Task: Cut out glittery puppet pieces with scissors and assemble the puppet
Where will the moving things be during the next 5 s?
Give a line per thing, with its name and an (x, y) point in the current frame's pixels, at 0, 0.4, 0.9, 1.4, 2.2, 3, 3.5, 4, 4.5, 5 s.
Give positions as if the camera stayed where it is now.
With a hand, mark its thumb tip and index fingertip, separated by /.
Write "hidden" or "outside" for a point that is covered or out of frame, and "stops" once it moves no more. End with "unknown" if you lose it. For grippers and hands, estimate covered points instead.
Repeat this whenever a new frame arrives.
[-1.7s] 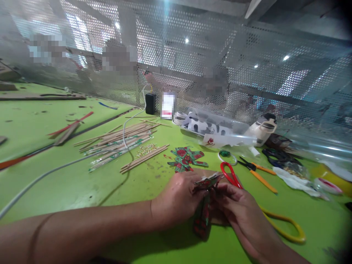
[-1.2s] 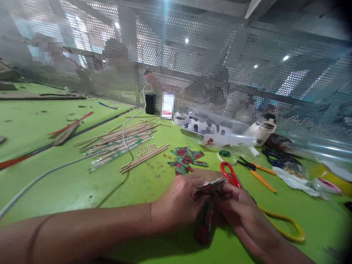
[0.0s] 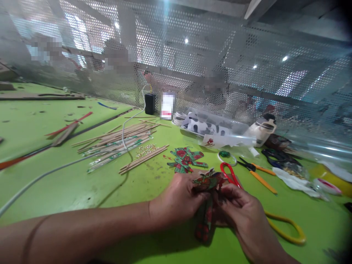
red and green puppet figure with white back: (210, 197) (210, 197) (208, 194) (209, 197) (210, 192) (208, 194) (207, 198) (207, 197) (208, 198) (220, 230)
left hand: (207, 194)/(214, 200) (207, 194)/(217, 197) (206, 191)/(217, 195) (209, 193)/(218, 197) (212, 196)/(215, 199) (211, 198)/(215, 195) (210, 202)/(216, 205) (209, 204)/(220, 206) (207, 203)/(219, 206) (213, 205)/(219, 206)
right hand: (215, 199)/(215, 198) (214, 198)/(213, 194) (214, 198)/(211, 190) (215, 200)/(211, 192) (213, 195)/(209, 189) (211, 198)/(209, 193) (213, 202)/(205, 191) (213, 203)/(206, 194) (213, 207)/(208, 196) (229, 214)/(222, 202)

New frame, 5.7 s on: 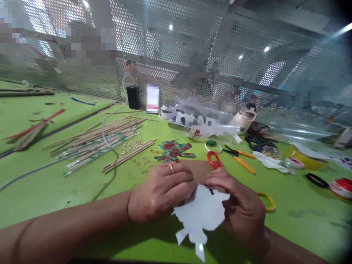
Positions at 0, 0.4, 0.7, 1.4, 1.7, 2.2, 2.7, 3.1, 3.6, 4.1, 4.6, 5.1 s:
red and green puppet figure with white back: (201, 212) (203, 221) (203, 221) (202, 217) (203, 217) (205, 217) (206, 217) (205, 217) (206, 217) (206, 225) (206, 225) (205, 218)
left hand: (195, 193)/(200, 193) (194, 198)/(194, 197) (195, 197)/(196, 194) (195, 193)/(198, 193) (195, 193)/(197, 194) (195, 192)/(195, 195) (195, 194)/(194, 198) (195, 194)/(195, 198) (195, 197)/(191, 201) (195, 199)/(189, 206) (195, 198)/(191, 204) (194, 195)/(189, 201)
right hand: (207, 196)/(205, 187) (212, 200)/(207, 189) (212, 200)/(204, 191) (208, 196)/(204, 185) (210, 197)/(204, 185) (211, 198)/(205, 185) (209, 196)/(206, 191) (208, 197)/(203, 188) (209, 196)/(206, 183) (205, 197)/(201, 196) (211, 198)/(205, 185) (209, 197)/(205, 192)

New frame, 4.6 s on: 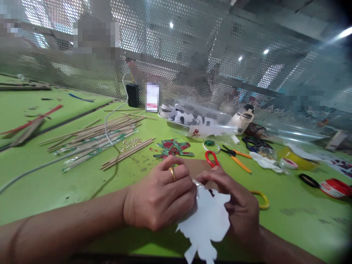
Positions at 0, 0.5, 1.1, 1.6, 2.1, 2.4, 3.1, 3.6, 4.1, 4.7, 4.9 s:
red and green puppet figure with white back: (203, 220) (203, 214) (204, 211) (202, 208) (202, 209) (201, 206) (202, 217) (203, 219) (200, 198) (196, 175) (195, 173)
left hand: (194, 195)/(189, 200) (193, 192)/(188, 198) (192, 190)/(189, 197) (191, 189)/(192, 193) (190, 190)/(194, 195) (190, 190)/(193, 192) (196, 199)/(192, 201) (197, 197)/(203, 202) (198, 195)/(204, 194) (197, 180)/(200, 184) (194, 179)/(191, 181)
right hand: (208, 195)/(204, 182) (207, 194)/(203, 189) (207, 196)/(202, 186) (210, 197)/(203, 183) (208, 196)/(202, 185) (205, 196)/(201, 184) (208, 197)/(203, 195) (205, 205)/(200, 199) (205, 195)/(203, 199) (197, 184)/(199, 187) (197, 181)/(194, 178)

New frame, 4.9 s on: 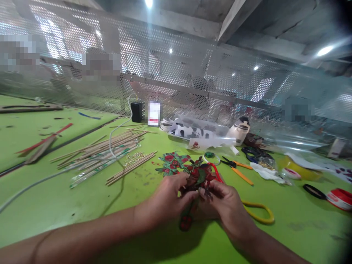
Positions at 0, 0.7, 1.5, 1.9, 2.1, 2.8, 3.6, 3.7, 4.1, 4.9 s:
left hand: (196, 192)/(193, 195) (201, 195)/(191, 196) (202, 194)/(193, 197) (206, 190)/(197, 191) (200, 196)/(203, 189) (202, 187)/(199, 185) (199, 190)/(195, 192) (201, 189)/(195, 193) (200, 190)/(195, 192) (197, 177)/(194, 184)
right hand: (199, 194)/(195, 191) (199, 189)/(199, 195) (199, 192)/(200, 194) (199, 186)/(202, 191) (200, 181)/(204, 188) (200, 182)/(199, 186) (198, 183)/(200, 188) (197, 184)/(200, 188) (193, 190)/(197, 187) (189, 201)/(192, 185)

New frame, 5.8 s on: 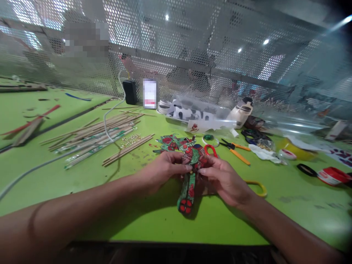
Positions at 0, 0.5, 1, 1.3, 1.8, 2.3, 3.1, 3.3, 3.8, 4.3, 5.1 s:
red and green puppet figure with white back: (191, 173) (185, 161) (180, 154) (183, 160) (190, 168) (193, 165) (190, 161) (189, 159) (188, 166) (186, 163) (188, 171)
red-handled scissors: (212, 152) (216, 159) (220, 166) (217, 165) (210, 145) stops
left hand: (197, 169)/(194, 168) (189, 157)/(186, 156) (183, 149)/(181, 147) (187, 154)/(183, 154) (195, 162)/(190, 163) (189, 160)/(190, 160) (192, 161)/(184, 157) (189, 159)/(183, 156) (194, 162)/(186, 158) (189, 155)/(184, 155) (196, 165)/(189, 165)
right hand: (197, 170)/(193, 161) (200, 169)/(196, 149) (211, 148)/(210, 148) (208, 152)/(205, 151) (195, 164)/(196, 173) (197, 163)/(199, 170) (198, 160)/(197, 175) (191, 172)/(191, 175) (188, 180)/(188, 181) (189, 176)/(188, 176) (195, 165)/(195, 167)

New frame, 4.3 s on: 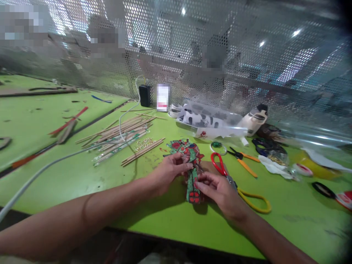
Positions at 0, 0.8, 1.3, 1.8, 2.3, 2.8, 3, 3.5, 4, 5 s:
red and green puppet figure with white back: (193, 171) (194, 179) (194, 178) (195, 177) (197, 174) (198, 174) (198, 173) (198, 174) (198, 173) (192, 163)
left hand: (197, 165)/(192, 164) (202, 176)/(195, 173) (198, 168)/(194, 172) (193, 163)/(190, 168) (188, 157)/(192, 167) (194, 180)/(196, 172) (198, 182)/(197, 174) (200, 182)/(198, 176) (200, 181)/(197, 176) (193, 166)/(191, 160)
right hand: (195, 184)/(194, 183) (201, 175)/(201, 175) (197, 186)/(198, 170) (206, 172)/(202, 164) (205, 174)/(205, 162) (206, 172)/(206, 160) (206, 172)/(206, 160) (206, 172)/(206, 160) (205, 171)/(206, 159) (199, 187)/(201, 159)

